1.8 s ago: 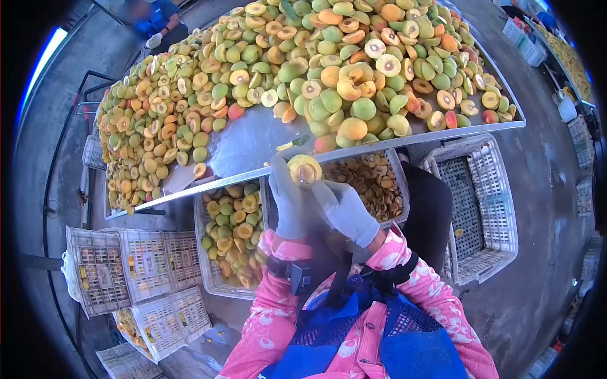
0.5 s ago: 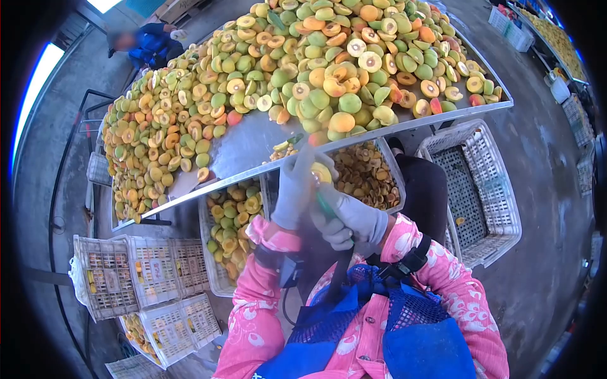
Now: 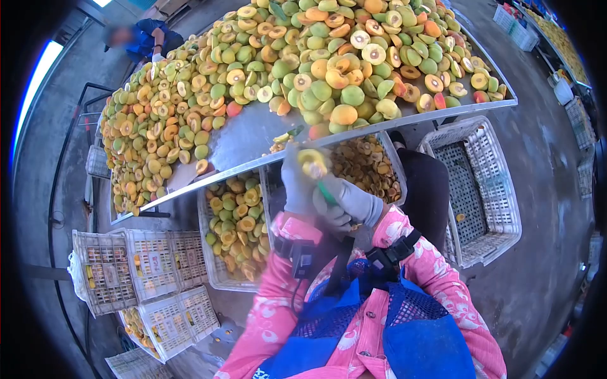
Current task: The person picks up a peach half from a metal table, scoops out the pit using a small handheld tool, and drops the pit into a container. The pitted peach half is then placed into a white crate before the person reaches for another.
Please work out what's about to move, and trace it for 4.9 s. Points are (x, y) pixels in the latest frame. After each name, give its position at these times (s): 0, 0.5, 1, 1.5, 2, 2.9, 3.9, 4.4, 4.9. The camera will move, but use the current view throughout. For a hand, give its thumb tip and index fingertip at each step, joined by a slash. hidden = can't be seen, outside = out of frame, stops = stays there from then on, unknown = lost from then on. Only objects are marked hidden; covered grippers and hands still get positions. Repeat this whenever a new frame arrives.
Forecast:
green-handled pitting tool: (324, 189) (339, 164) (321, 145) (312, 189) (311, 197) (333, 194) (342, 152) (325, 159) (316, 182)
orange peach half: (284, 108) (284, 108) (305, 152) (297, 178) (296, 184) (325, 171) (217, 195) hidden hidden
green peach half with yellow flesh: hidden hidden hidden (289, 129) (289, 129) (289, 129) (289, 129) (289, 140) (305, 166)
peach pit: hidden hidden hidden hidden hidden hidden hidden (290, 137) (305, 168)
left hand: (297, 142)/(317, 149) (264, 131)/(255, 123) (309, 165)/(311, 140) (275, 159)/(298, 161) (272, 158)/(306, 167) (314, 142)/(336, 161) (254, 161)/(246, 155) (275, 127)/(287, 127) (283, 147)/(305, 144)
right hand: (324, 172)/(325, 209) (336, 165)/(347, 166) (320, 148)/(316, 162) (311, 191)/(309, 192) (310, 196)/(313, 222) (337, 179)/(336, 210) (334, 156)/(340, 149) (325, 163)/(326, 165) (313, 187)/(314, 183)

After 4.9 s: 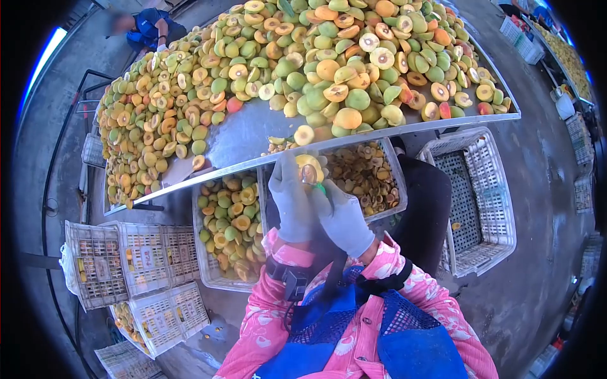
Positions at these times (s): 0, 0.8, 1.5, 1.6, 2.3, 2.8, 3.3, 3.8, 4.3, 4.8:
green-handled pitting tool: (318, 188) (326, 196) (331, 164) (322, 162) (325, 206) (332, 189) (335, 174) (318, 190) (326, 202) (343, 189)
small yellow peach half: (303, 135) (303, 135) (298, 135) (298, 142) (320, 176) hidden hidden hidden hidden hidden
yellow-orange peach half: (291, 109) (291, 109) (291, 109) (291, 109) (291, 109) (291, 109) (296, 112) (310, 170) (321, 175) (227, 201)
left hand: (287, 151)/(309, 148) (299, 159)/(306, 154) (304, 130)/(293, 130) (295, 132)/(295, 131) (300, 152)/(325, 155) (268, 136)/(262, 127) (297, 121)/(288, 117) (290, 155)/(314, 152) (303, 157)/(323, 159) (238, 183)/(235, 181)
right hand: (315, 193)/(316, 189) (332, 184)/(328, 213) (330, 165)/(330, 171) (320, 166)/(321, 168) (323, 190)/(320, 222) (334, 179)/(330, 205) (334, 165)/(332, 191) (319, 191)/(316, 197) (326, 191)/(323, 223) (344, 177)/(339, 203)

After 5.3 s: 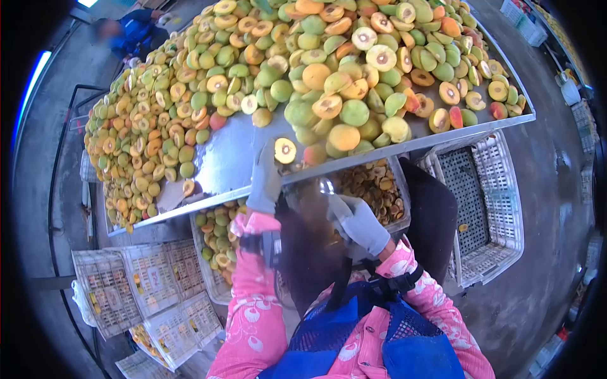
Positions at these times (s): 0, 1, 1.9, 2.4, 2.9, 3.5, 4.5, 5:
green-handled pitting tool: (330, 197) (315, 251) (327, 275) (333, 244) (354, 194) (340, 202) (323, 231) (320, 236)
small yellow peach half: (284, 151) (305, 247) (319, 244) (329, 217) hidden hidden hidden hidden
golden peach half: (262, 117) (262, 117) (262, 117) (262, 117) (262, 117) (274, 128) (302, 230) (304, 231)
left hand: (267, 140)/(286, 137) (280, 234)/(312, 209) (311, 220)/(331, 229) (314, 188)/(342, 201) (225, 205)/(219, 202) (280, 128)/(267, 118) (276, 221)/(305, 209) (280, 218)/(307, 206)
right hand: (332, 198)/(331, 218) (312, 256)/(310, 256) (325, 260)/(324, 292) (337, 231)/(332, 261) (350, 196)/(361, 198) (338, 206)/(344, 204) (319, 239)/(326, 236) (312, 246)/(317, 239)

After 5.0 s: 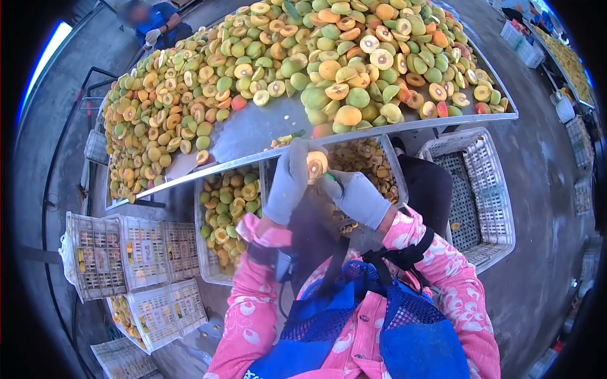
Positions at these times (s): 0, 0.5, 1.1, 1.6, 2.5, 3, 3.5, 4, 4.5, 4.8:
green-handled pitting tool: (327, 176) (325, 181) (337, 193) (337, 179) (322, 162) (318, 181) (320, 182) (329, 199) (329, 187) (338, 157)
golden peach half: (316, 165) (320, 160) (334, 163) hidden hidden hidden hidden hidden hidden hidden
large green peach half: (300, 81) (300, 81) (300, 81) (300, 81) (306, 147) (306, 163) (314, 162) (326, 170) (295, 171) hidden
peach pit: (315, 167) (317, 163) (330, 168) (329, 166) hidden hidden hidden hidden hidden hidden
peach pit: hidden hidden hidden hidden (308, 149) (307, 167) (315, 166) (319, 167) (323, 167) hidden
left hand: (300, 142)/(319, 149) (306, 145)/(321, 140) (319, 140)/(341, 149) (235, 167)/(230, 165) (303, 138)/(312, 130) (278, 148)/(304, 136) (290, 152)/(310, 128) (315, 149)/(330, 154) (281, 156)/(295, 156) (277, 147)/(265, 139)
right hand: (321, 180)/(323, 183) (330, 172)/(329, 203) (339, 174)/(336, 211) (333, 173)/(334, 189) (322, 165)/(319, 179) (319, 183)/(313, 193) (325, 179)/(318, 206) (330, 185)/(325, 217) (332, 174)/(329, 207) (338, 158)/(344, 160)

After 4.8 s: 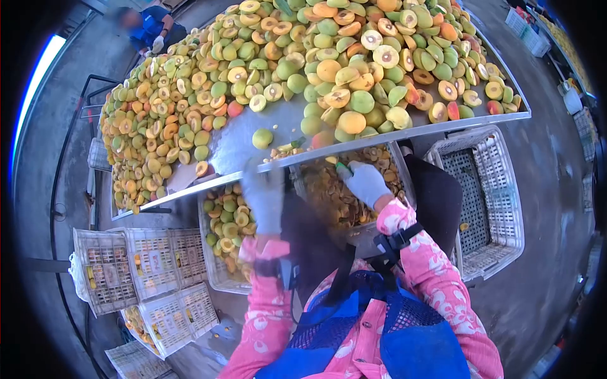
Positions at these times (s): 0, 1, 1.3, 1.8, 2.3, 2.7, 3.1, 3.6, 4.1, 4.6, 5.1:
green-handled pitting tool: (341, 168) (322, 196) (322, 207) (336, 221) (340, 193) (337, 180) (323, 187) (434, 143) (528, 95) (498, 70) (477, 63)
green peach half: (311, 126) (314, 180) (315, 188) (333, 190) hidden hidden hidden hidden hidden hidden hidden
pale green peach half: (263, 138) (263, 138) (263, 138) (263, 138) (263, 138) (281, 131) (311, 171) (417, 140) (521, 96) (521, 101) (521, 101)
left hand: (274, 163)/(261, 155) (291, 164)/(314, 156) (293, 173)/(318, 163) (323, 174)/(343, 173) (235, 174)/(224, 171) (274, 126)/(278, 120) (289, 158)/(314, 149) (412, 134)/(420, 127) (362, 139)/(365, 141) (358, 134)/(363, 138) (358, 139)/(362, 140)
right hand: (342, 169)/(348, 170) (326, 199)/(324, 212) (323, 207)/(321, 228) (344, 204)/(336, 241) (347, 181)/(333, 207) (337, 179)/(332, 190) (321, 191)/(317, 202) (422, 142)/(417, 136) (521, 91)/(527, 98) (495, 72)/(501, 68) (475, 73)/(482, 64)

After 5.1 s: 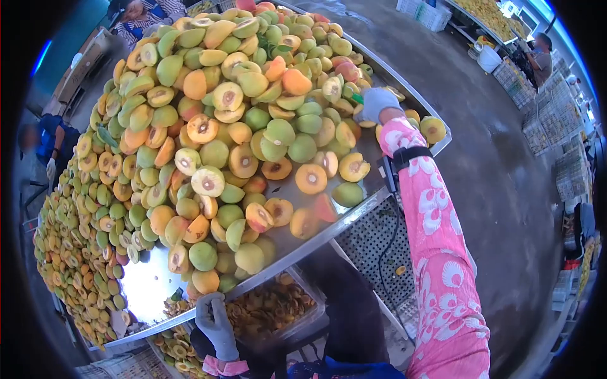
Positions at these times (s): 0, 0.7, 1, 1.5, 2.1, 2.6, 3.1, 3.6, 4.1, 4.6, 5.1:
green-handled pitting tool: (358, 98) (256, 268) (214, 338) (204, 374) (214, 375) (217, 378) outside outside outside (227, 318) (238, 326)
large golden peach half: hidden (234, 279) (182, 343) (182, 375) outside (201, 374) outside (217, 372) (217, 372) hidden hidden
left hand: (216, 300)/(221, 298) (229, 313)/(209, 292) (173, 346)/(182, 327) (158, 367)/(170, 357) outside/(183, 362) (175, 366)/(191, 357) (187, 377)/(199, 359) (195, 369)/(212, 359) (186, 362)/(216, 359) (155, 346)/(148, 342) (179, 267)/(168, 256)
right hand: (357, 115)/(365, 96) (236, 269)/(236, 263) (208, 347)/(210, 336) outside/(210, 373) outside/(215, 374) (211, 378)/outside outside outside outside (222, 321)/(236, 314) (239, 332)/(244, 328)

